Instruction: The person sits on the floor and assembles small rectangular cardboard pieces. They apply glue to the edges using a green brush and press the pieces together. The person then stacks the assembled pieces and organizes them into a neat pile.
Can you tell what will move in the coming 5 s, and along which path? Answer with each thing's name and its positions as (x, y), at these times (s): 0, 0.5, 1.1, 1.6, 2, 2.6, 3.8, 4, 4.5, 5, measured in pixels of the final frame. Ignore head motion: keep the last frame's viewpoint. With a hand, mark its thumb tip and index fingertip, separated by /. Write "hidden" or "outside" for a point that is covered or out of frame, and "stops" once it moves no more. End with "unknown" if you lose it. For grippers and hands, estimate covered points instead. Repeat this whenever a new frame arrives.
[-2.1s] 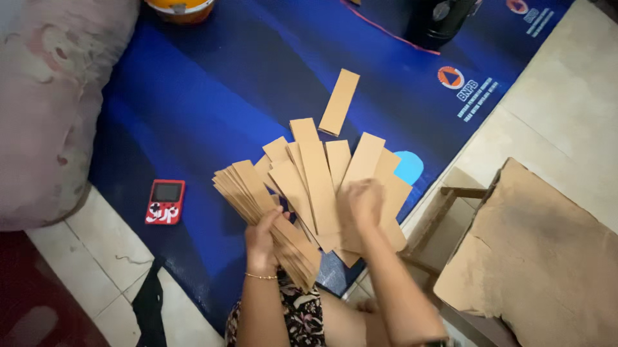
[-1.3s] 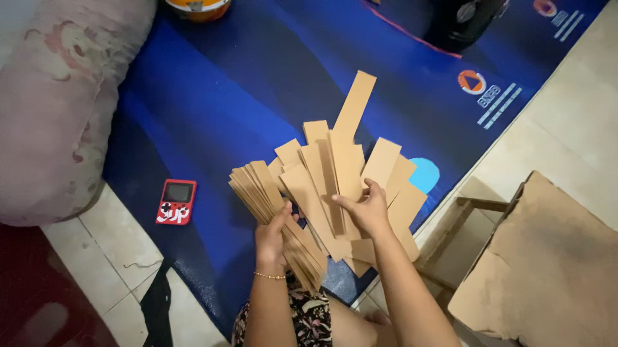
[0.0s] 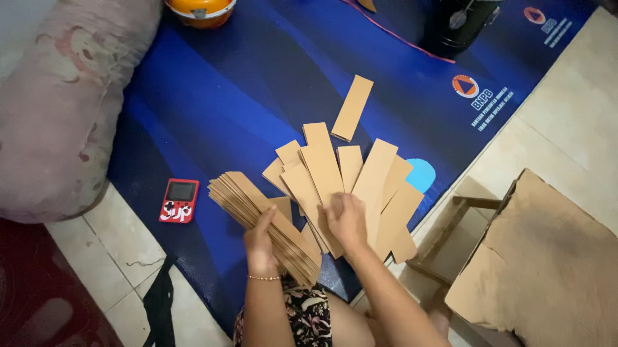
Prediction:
stack of cardboard strips: (266, 227) (278, 221) (268, 222) (290, 221) (267, 221) (281, 217) (294, 219) stops
folded cardboard strip: (373, 179) (373, 179) (373, 179) (373, 179) (373, 179) (373, 179) (370, 176) (371, 178) (311, 199) hidden
folded cardboard strip: hidden hidden (313, 201) (331, 188) (269, 204) hidden hidden hidden hidden hidden
folded cardboard strip: hidden hidden hidden hidden (327, 195) (341, 188) hidden hidden hidden hidden
left hand: (274, 209)/(275, 209) (293, 209)/(284, 200) (283, 205)/(272, 198) (305, 209)/(300, 200) (290, 210)/(281, 203) (285, 205)/(289, 201) (306, 213)/(301, 200) (303, 212)/(300, 203) (303, 212)/(307, 204) (304, 217)/(305, 208)
right hand: (324, 208)/(332, 195) (335, 214)/(331, 204) (317, 244)/(339, 212) (351, 212)/(345, 204) (308, 235)/(308, 228) (365, 218)/(351, 206) (355, 193)/(382, 190) (349, 196)/(382, 189) (322, 254)/(324, 223) (346, 228)/(375, 218)

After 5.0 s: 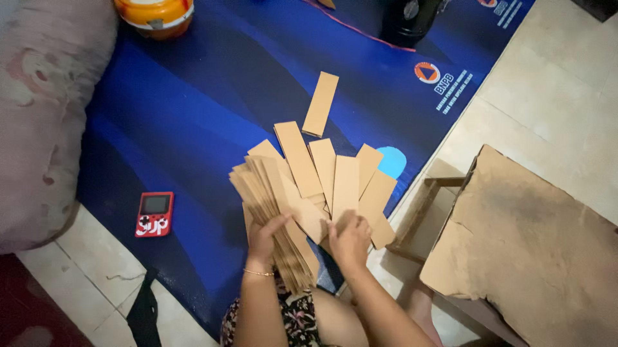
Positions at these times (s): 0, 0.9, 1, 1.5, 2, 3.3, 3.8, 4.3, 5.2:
stack of cardboard strips: (274, 220) (270, 217) (274, 219) (273, 214) (268, 217) (266, 210) stops
folded cardboard strip: (363, 173) (363, 173) (363, 173) (363, 173) (363, 173) (363, 173) (346, 173) (342, 170) (268, 193)
folded cardboard strip: (324, 173) (324, 173) (324, 173) (353, 163) hidden hidden hidden hidden hidden
folded cardboard strip: (374, 202) (374, 202) (374, 202) (374, 202) (366, 202) (260, 187) hidden hidden hidden
folded cardboard strip: (345, 198) (275, 195) hidden hidden hidden hidden hidden hidden hidden
left hand: (283, 217)/(284, 208) (283, 220)/(285, 209) (283, 220)/(284, 210) (284, 216)/(283, 203) (280, 219)/(279, 205) (276, 219)/(275, 205) (275, 214)/(266, 199) (280, 211)/(279, 199) (278, 219)/(277, 201)
right hand: (328, 223)/(355, 210) (297, 233)/(291, 219) (313, 206)/(315, 208) (346, 193)/(368, 182) (344, 225)/(378, 213) (284, 243)/(291, 214) (329, 180)/(364, 173) (363, 186)/(338, 180) (278, 258)/(286, 207)

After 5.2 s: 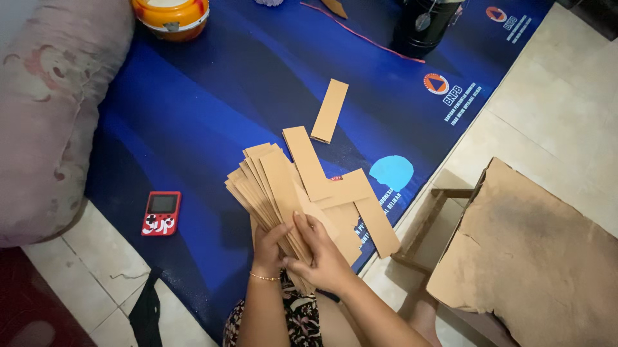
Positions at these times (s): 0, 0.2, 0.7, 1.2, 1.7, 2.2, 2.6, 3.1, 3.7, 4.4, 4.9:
stack of cardboard strips: (275, 212) (273, 211) (274, 210) (264, 204) (261, 203) (269, 209) (260, 211) (266, 202) (211, 221) (236, 218) (255, 218)
short folded cardboard strip: (329, 111) (329, 111) (329, 111) (329, 111) (329, 111) (338, 114) (345, 132) (238, 181) hidden hidden hidden
folded cardboard strip: (307, 164) (307, 164) (306, 162) (269, 159) hidden hidden hidden hidden hidden hidden hidden
folded cardboard strip: hidden hidden hidden hidden hidden hidden hidden hidden (295, 210) (297, 189) (291, 194)
left hand: (287, 224)/(286, 205) (280, 218)/(277, 204) (265, 211)/(261, 206) (263, 206)/(256, 202) (263, 209)/(246, 203) (264, 213)/(253, 205) (259, 212)/(245, 207) (252, 205)/(257, 191) (214, 218)/(198, 219) (239, 217)/(215, 214) (259, 215)/(241, 210)
right hand: (287, 262)/(297, 213) (283, 263)/(291, 212) (310, 188)/(333, 175) (302, 217)/(296, 191) (302, 185)/(301, 176) (333, 134)/(323, 120) (323, 149)/(327, 122) (253, 206)/(247, 183) (317, 196)/(316, 182) (300, 236)/(314, 199) (310, 221)/(306, 208)

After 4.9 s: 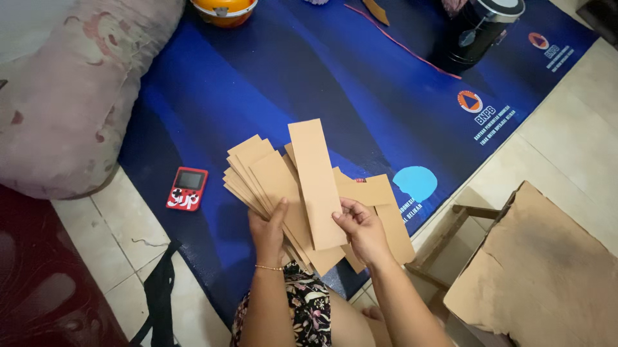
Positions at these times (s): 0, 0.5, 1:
stack of cardboard strips: (278, 202) (267, 191) (264, 207)
folded cardboard strip: (318, 184) (273, 189) hidden
left hand: (284, 200)/(265, 192) (259, 197)/(264, 193) (266, 199)/(245, 193)
right hand: (333, 214)/(331, 200) (294, 245)/(285, 219) (342, 208)/(342, 177)

